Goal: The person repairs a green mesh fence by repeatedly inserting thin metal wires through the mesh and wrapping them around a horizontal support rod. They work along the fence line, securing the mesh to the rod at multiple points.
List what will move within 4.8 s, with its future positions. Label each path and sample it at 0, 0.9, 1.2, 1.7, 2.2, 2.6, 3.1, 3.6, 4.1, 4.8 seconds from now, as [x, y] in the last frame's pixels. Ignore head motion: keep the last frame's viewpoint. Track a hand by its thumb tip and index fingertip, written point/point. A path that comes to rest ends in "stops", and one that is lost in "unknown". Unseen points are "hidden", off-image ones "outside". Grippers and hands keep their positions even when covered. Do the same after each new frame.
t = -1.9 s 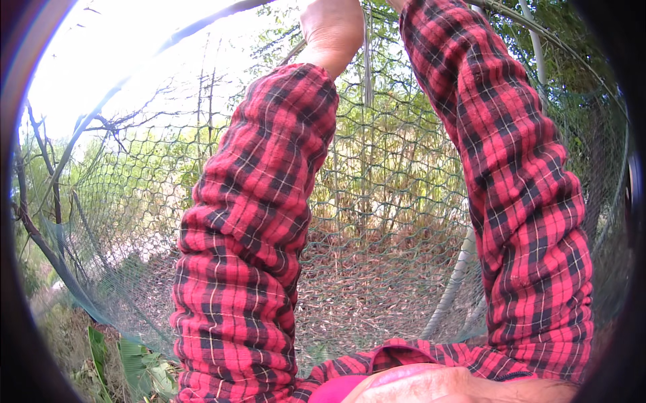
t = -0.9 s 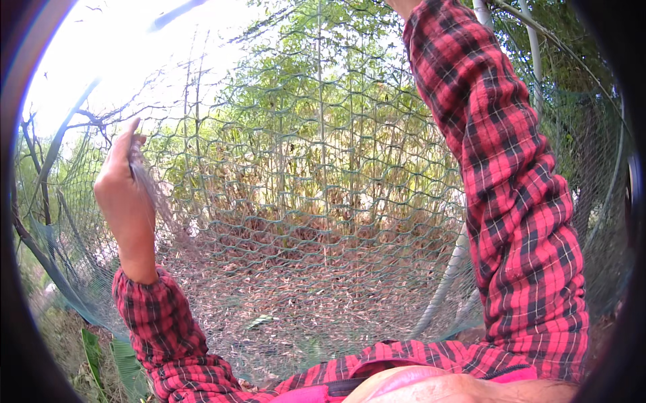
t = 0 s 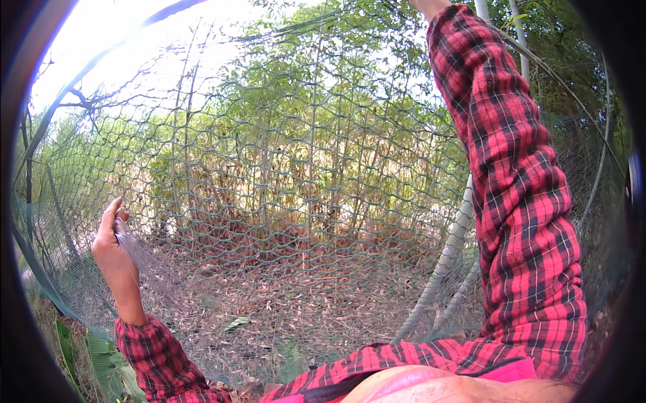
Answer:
bundle of thin metal wires: [125, 237] [141, 248] [152, 242] [235, 328] [354, 337] [364, 312] [375, 279] [386, 262] [382, 256] [362, 277]
single thin metal wire: hidden hidden hidden hidden hidden hidden hidden hidden [393, 244] [465, 266]
dark metal wire-twisting hook: hidden hidden hidden [269, 343] [313, 326] [341, 314] [368, 300] [378, 286] [379, 277] hidden
left hand: [118, 220]/[115, 197] [140, 227]/[139, 214] [154, 216]/[152, 205] [254, 278]/[264, 274] [376, 317]/[375, 322] [377, 284]/[375, 301] [383, 263]/[383, 268] [393, 242]/[393, 247] [386, 239]/[384, 246] [371, 268]/[368, 270]
right hand: outside outside outside [301, 300]/[293, 287] [368, 319]/[364, 314] [377, 282]/[374, 278] [391, 260]/[390, 258] [401, 242]/[400, 241] [408, 247]/[406, 245] [470, 265]/[466, 266]

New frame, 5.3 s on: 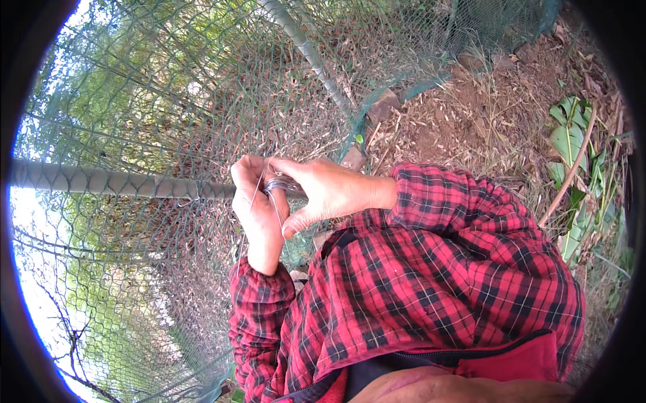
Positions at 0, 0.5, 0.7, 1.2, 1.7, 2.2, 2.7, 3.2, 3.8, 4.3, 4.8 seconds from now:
bundle of thin metal wires: [276, 185] [271, 171] [282, 194] [225, 257] [188, 254] [219, 288] [246, 305] [267, 298] stops
single thin metal wire: [260, 181] [301, 183] [286, 181] [242, 174] [185, 167] [211, 219] [237, 251] [258, 246] [273, 241] [273, 245] [267, 248]
left hand: [268, 170]/[258, 162] [284, 178]/[281, 178] [290, 194]/[312, 201] [248, 258]/[238, 191] [200, 228]/[198, 210] [215, 265]/[216, 253] [237, 290]/[235, 281] [258, 281]/[256, 272] [264, 275]/[259, 267] [263, 276]/[258, 268] [258, 278]/[255, 271]
right hand: [284, 233]/[270, 174] [291, 174]/[288, 163] [292, 186]/[278, 177] [283, 149]/[273, 148] [214, 242]/[219, 225] [174, 51]/[159, 53] unknown

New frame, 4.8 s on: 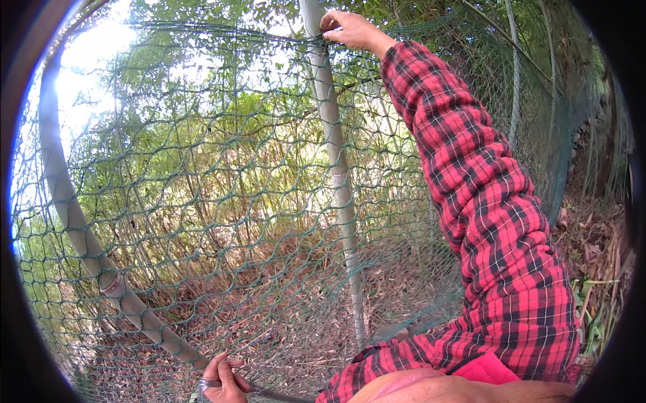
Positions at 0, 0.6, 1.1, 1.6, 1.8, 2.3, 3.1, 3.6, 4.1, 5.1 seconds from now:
bundle of thin metal wires: [209, 383] [210, 382] [211, 381] [210, 382] [209, 386] [210, 381] [214, 371] [220, 370] [218, 374] [227, 362]
single thin metal wire: [252, 343] [251, 342] [249, 337] [249, 339] [250, 342] [250, 338] [258, 326] [262, 325] [263, 326] [280, 322]
left hand: [221, 360]/[224, 352] [220, 359]/[221, 352] [220, 357]/[223, 350] [218, 359]/[219, 351] [218, 362]/[220, 354] [220, 358]/[221, 350] [226, 350]/[227, 342] [233, 347]/[233, 338] [233, 353]/[234, 346] [246, 345]/[248, 336]
right hand: [325, 35]/[322, 27] [316, 30]/[307, 32] [319, 20]/[317, 21] [335, 1]/[335, 4] [338, 0]/[339, 1] [332, 24]/[323, 21] outside outside outside outside

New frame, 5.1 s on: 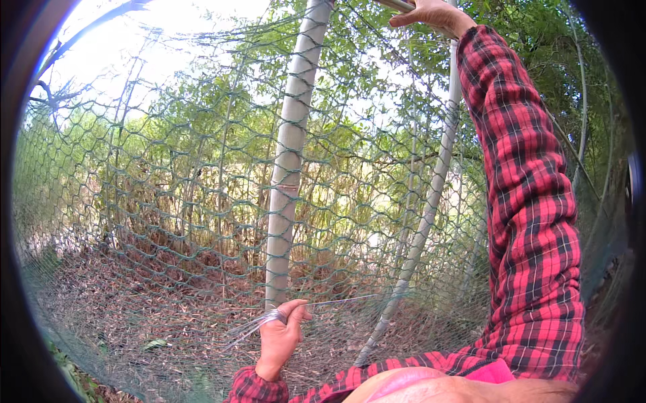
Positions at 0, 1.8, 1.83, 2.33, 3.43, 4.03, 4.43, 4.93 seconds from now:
bundle of thin metal wires: [271, 317] [172, 190] [174, 190] [190, 202] [115, 236] [189, 167] [209, 192] [219, 191]
single thin metal wire: [343, 300] [233, 253] [239, 256] hidden [320, 181] [264, 238] [290, 236] [298, 253]
left hand: [301, 308]/[304, 303] [215, 185]/[227, 189] [216, 186]/[228, 188] [228, 199]/[236, 207] [145, 213]/[156, 206] [233, 182]/[239, 170] [247, 181]/[248, 175] [260, 198]/[259, 193]
right hand: [389, 20]/[388, 5] [203, 169]/[190, 162] [205, 167]/[194, 163] [205, 172]/[201, 178] [284, 130]/[276, 139] [227, 213]/[242, 228] [239, 217]/[246, 231] [244, 223]/[250, 237]

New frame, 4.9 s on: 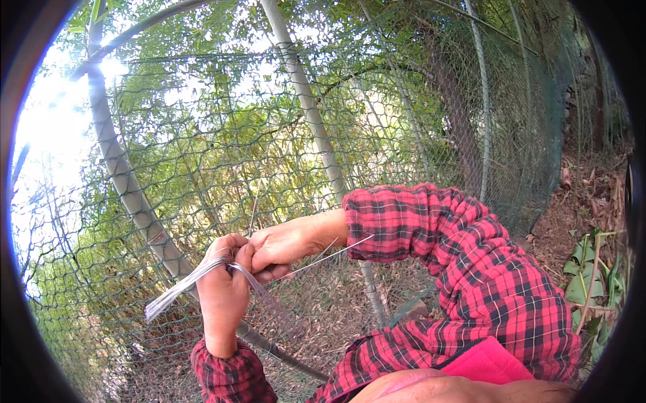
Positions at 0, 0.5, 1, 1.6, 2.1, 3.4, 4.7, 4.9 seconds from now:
bundle of thin metal wires: [214, 265] [196, 256] [148, 265] [128, 267] [147, 269] [82, 34] [156, 92] [178, 97]
single thin metal wire: [303, 267] [323, 270] [258, 281] [239, 275] [199, 241] hidden [146, 33] hidden
dark metal wire-twisting hook: hidden hidden hidden hidden hidden hidden [193, 58] [213, 50]
left hand: [247, 247]/[243, 243] [211, 234]/[213, 236] [151, 235]/[155, 232] [129, 242]/[131, 233] [150, 241]/[155, 229] unknown
right hand: [249, 273]/[261, 280] [253, 272]/[257, 270] [241, 249]/[240, 248] [251, 274]/[241, 268] [211, 239]/[210, 252] [157, 2]/[148, 9] [159, 38]/[148, 55] [177, 38]/[168, 52]

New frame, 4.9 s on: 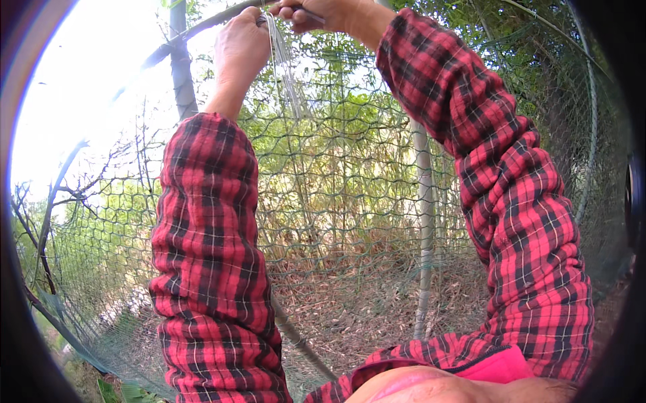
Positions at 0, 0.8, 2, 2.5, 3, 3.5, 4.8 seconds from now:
bundle of thin metal wires: [280, 50] [338, 69] [248, 43] [285, 70] [218, 3] [236, 33] [262, 216]
dark metal wire-twisting hook: [313, 16] [279, 2] hidden hidden hidden hidden hidden
left hand: [265, 20]/[260, 14] [314, 23]/[300, 21] [242, 9]/[240, 11] [281, 15]/[272, 22] outside [249, 13]/[245, 9] [351, 191]/[374, 156]
right hand: [280, 3]/[272, 12] [254, 6]/[251, 11] outside/[282, 6] outside [306, 5]/outside outside outside

